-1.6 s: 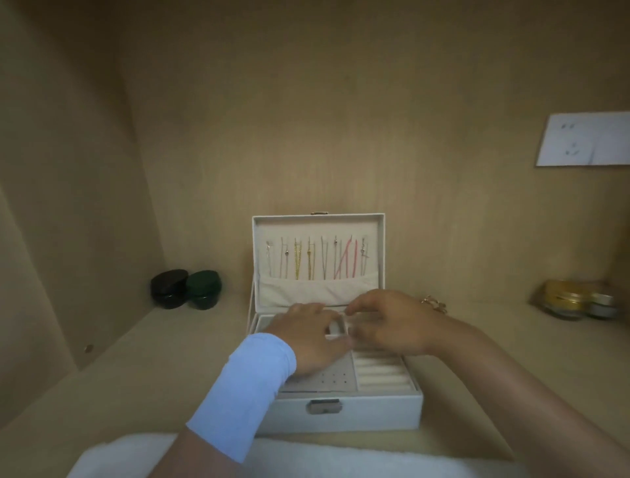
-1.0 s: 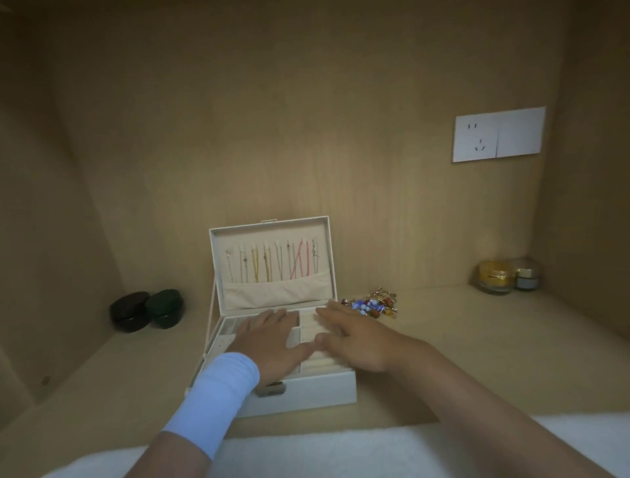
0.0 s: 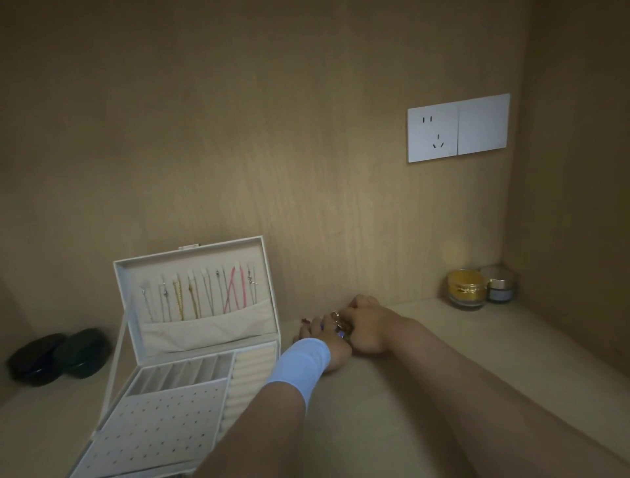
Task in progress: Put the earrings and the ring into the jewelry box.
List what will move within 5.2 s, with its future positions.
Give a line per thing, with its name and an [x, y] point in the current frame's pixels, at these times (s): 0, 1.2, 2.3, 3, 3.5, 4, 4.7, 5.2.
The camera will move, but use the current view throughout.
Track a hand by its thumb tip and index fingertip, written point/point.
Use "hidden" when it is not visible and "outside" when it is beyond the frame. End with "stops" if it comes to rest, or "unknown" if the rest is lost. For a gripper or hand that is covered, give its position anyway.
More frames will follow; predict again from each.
pile of gold jewelry: [340, 322] [329, 398] stops
red bow pearl earring: hidden hidden [286, 334] [280, 339] hidden hidden [204, 345] [223, 347]
amber earring: hidden [344, 388] [344, 388] [338, 390] [291, 332] [220, 350] [233, 358] [233, 358]
left hand: [348, 341]/[328, 315] [304, 373]/[302, 318] [274, 334]/[280, 334] [275, 348]/[278, 330] [205, 334]/[212, 329] [174, 347]/[176, 346] [185, 342]/[192, 341] [206, 355]/[213, 352]
right hand: [343, 335]/[339, 320] [313, 331]/[310, 330] [312, 329]/[310, 336] [344, 398]/[335, 389] [287, 332]/[286, 336] [207, 346]/[216, 353] [206, 326]/[199, 326] [216, 351]/[213, 351]

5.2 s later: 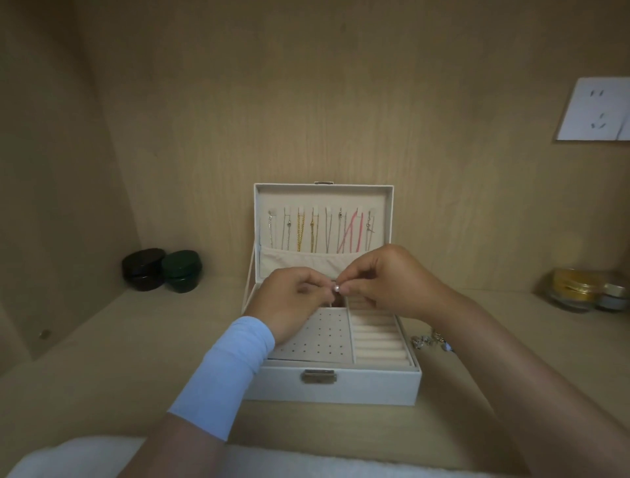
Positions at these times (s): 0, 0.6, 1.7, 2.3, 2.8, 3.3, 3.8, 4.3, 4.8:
red bow pearl earring: [336, 288] [334, 307] [335, 305] [340, 314] stops
silver earring: [419, 342] [419, 342] [419, 342] [419, 342] [419, 342] [409, 320] [398, 297] [387, 271] [316, 281]
left hand: [329, 289]/[335, 288] [326, 307]/[332, 305] [323, 308]/[334, 301] [336, 311]/[343, 304] [412, 294]/[416, 294] [437, 352]/[418, 335] [430, 309]/[428, 313] [383, 257]/[400, 266] [317, 283]/[320, 277]
right hand: [339, 288]/[336, 287] [335, 308]/[338, 306] [338, 314]/[336, 305] [342, 313]/[334, 311] [436, 333]/[435, 331] [440, 343]/[440, 346] [449, 350]/[438, 346] [423, 288]/[419, 280] [339, 281]/[338, 276]

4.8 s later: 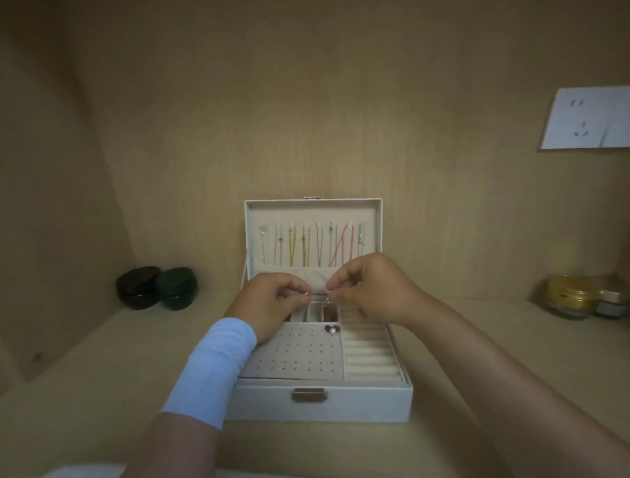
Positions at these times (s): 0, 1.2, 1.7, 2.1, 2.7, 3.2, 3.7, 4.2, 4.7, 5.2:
silver earring: [307, 296] hidden [314, 317] stops
blue flower earring: [457, 356] [457, 356] [463, 362] [454, 346] [441, 321] [321, 286] [284, 310] stops
blue flower earring: [479, 369] [479, 369] [479, 369] [481, 366] [481, 330] [389, 293] [305, 303] [297, 311] [296, 310] [292, 310]
left hand: [308, 298]/[311, 292] [349, 296]/[348, 298] [463, 354]/[469, 350] [468, 361]/[464, 361] [446, 300]/[448, 301] [318, 275]/[328, 268] [285, 296]/[287, 289] [268, 291]/[285, 288] [284, 306]/[290, 310] [277, 302]/[288, 306]
right hand: [330, 295]/[328, 291] [368, 289]/[368, 295] [495, 355]/[476, 352] [476, 357]/[468, 356] [479, 312]/[474, 319] [388, 289]/[380, 284] [300, 291]/[303, 293] [301, 289]/[301, 286] [301, 306]/[300, 310] [299, 303]/[290, 308]

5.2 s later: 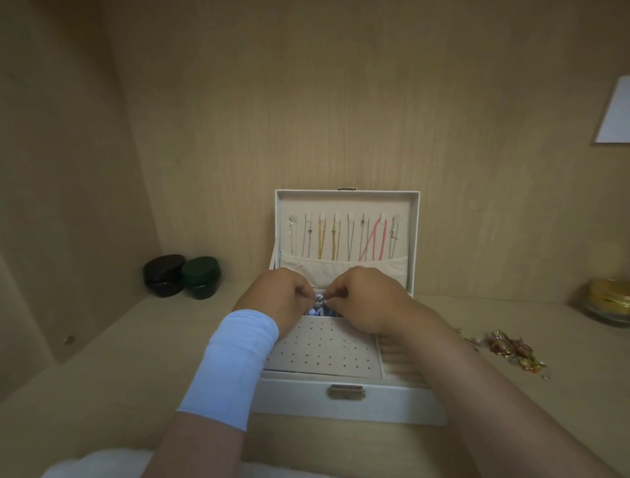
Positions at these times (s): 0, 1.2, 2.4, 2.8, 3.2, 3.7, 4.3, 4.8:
gold ring: hidden hidden hidden [498, 342] [504, 325] [492, 318] [470, 307] [447, 308]
silver ring: hidden hidden hidden hidden hidden hidden [509, 344] [492, 382]
left hand: [307, 296]/[318, 300] [308, 301]/[315, 311] [478, 331]/[486, 333] [475, 352]/[478, 350] [502, 324]/[498, 312] [484, 318]/[491, 301] [460, 298]/[475, 299] [436, 304]/[453, 300]
right hand: [329, 298]/[319, 302] [342, 300]/[316, 305] [535, 330]/[520, 328] [507, 336]/[488, 325] [507, 318]/[508, 323] [498, 328]/[487, 307] [496, 335]/[489, 334] [470, 367]/[466, 362]

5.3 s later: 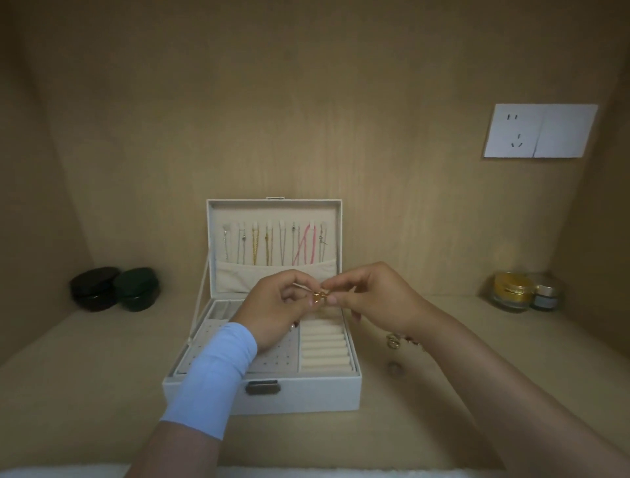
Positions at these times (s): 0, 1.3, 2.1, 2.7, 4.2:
gold ring: [320, 297] [326, 309] hidden hidden [324, 309]
silver ring: [395, 369] [395, 369] [344, 298] [323, 314] [322, 326]
left hand: [317, 302]/[320, 292] [318, 296]/[329, 297] [339, 299]/[342, 292] [325, 319]/[324, 311] [319, 319]/[324, 319]
right hand: [328, 299]/[321, 291] [366, 321]/[361, 321] [352, 301]/[350, 300] [328, 313]/[325, 312] [327, 326]/[321, 324]

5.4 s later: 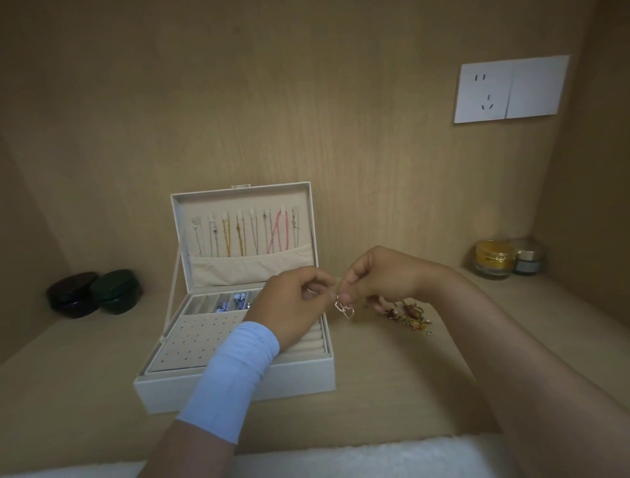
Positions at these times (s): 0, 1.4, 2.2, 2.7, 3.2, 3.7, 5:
gold openwork earring: [345, 307] [193, 303] [211, 308] [211, 308] [211, 308] [211, 308] hidden
red bow pearl earring: [390, 314] [390, 314] [390, 314] [390, 314] [380, 298] [371, 282] [244, 323]
left hand: [335, 293]/[336, 285] [186, 300]/[202, 287] [196, 282]/[202, 271] [356, 276]/[365, 273] [364, 304]/[364, 301] [359, 283]/[365, 285] [242, 323]/[251, 316]
right hand: [341, 301]/[341, 300] [195, 296]/[215, 290] [230, 277]/[227, 284] [395, 282]/[387, 282] [377, 310]/[374, 307] [377, 287]/[371, 287] [253, 330]/[248, 325]

